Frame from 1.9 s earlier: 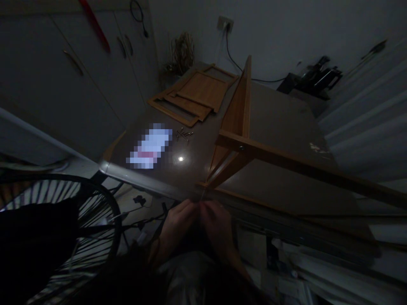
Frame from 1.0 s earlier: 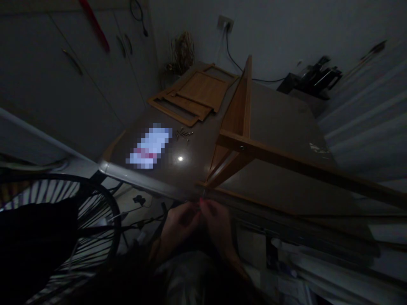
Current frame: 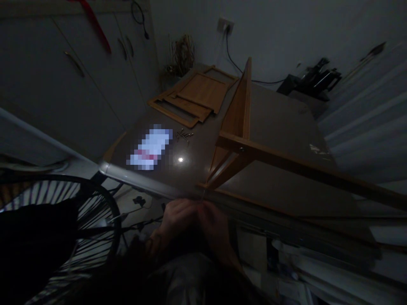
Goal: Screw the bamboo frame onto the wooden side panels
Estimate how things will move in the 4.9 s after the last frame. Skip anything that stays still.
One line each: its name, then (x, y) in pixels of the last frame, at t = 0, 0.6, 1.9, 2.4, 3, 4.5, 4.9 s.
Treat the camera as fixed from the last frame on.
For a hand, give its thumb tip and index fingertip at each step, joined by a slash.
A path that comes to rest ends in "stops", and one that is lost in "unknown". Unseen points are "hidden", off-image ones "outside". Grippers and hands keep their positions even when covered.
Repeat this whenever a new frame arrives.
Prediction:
left hand: (197, 212)/(202, 209) (200, 210)/(196, 209) (203, 207)/(203, 210) (200, 207)/(201, 208) (200, 204)/(203, 213) (196, 209)/(195, 214) (196, 211)/(199, 211)
right hand: (198, 209)/(195, 207) (203, 206)/(200, 210) (206, 201)/(203, 207) (202, 197)/(200, 200) (201, 196)/(199, 202) (203, 217)/(199, 208) (199, 217)/(196, 207)

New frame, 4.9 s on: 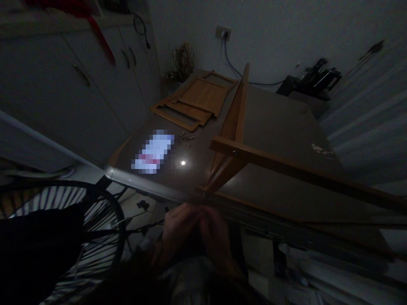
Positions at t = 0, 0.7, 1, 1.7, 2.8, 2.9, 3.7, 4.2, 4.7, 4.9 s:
right hand: (202, 219)/(199, 209) (206, 216)/(199, 207) (206, 214)/(200, 206) (206, 213)/(200, 204) (201, 202)/(196, 212) (200, 200)/(197, 211) (202, 200)/(194, 207) (204, 214)/(198, 209) (206, 211)/(204, 202) (202, 215)/(197, 201)

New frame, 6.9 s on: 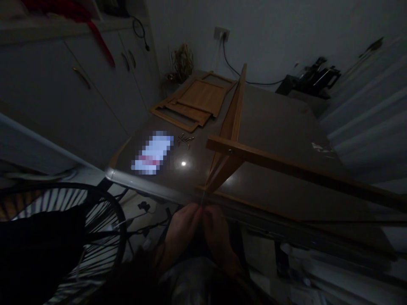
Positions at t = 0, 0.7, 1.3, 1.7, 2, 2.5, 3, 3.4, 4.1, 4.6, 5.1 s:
left hand: (200, 210)/(200, 220) (200, 211)/(199, 216) (199, 213)/(201, 212) (199, 207)/(200, 218) (201, 208)/(197, 218) (201, 209)/(195, 216) (200, 205)/(196, 216) (201, 204)/(194, 214) (200, 205)/(198, 211) (198, 209)/(200, 210) (199, 213)/(201, 210)
right hand: (204, 214)/(200, 213) (203, 207)/(200, 208) (200, 200)/(198, 208) (200, 200)/(198, 208) (202, 200)/(199, 209) (220, 200)/(218, 196) (214, 193)/(214, 192) (212, 193)/(214, 191) (210, 204)/(215, 202) (194, 209)/(200, 212) (197, 206)/(202, 213)

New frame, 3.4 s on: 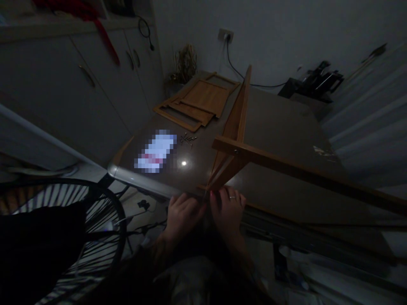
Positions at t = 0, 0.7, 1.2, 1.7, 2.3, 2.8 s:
left hand: (203, 203)/(195, 214) (201, 204)/(199, 211) (199, 209)/(201, 210) (199, 213)/(202, 210) unknown
right hand: (214, 193)/(215, 191) (212, 203)/(216, 202) (196, 208)/(201, 212) (199, 205)/(203, 212) (198, 202)/(201, 212) (202, 204)/(203, 214)

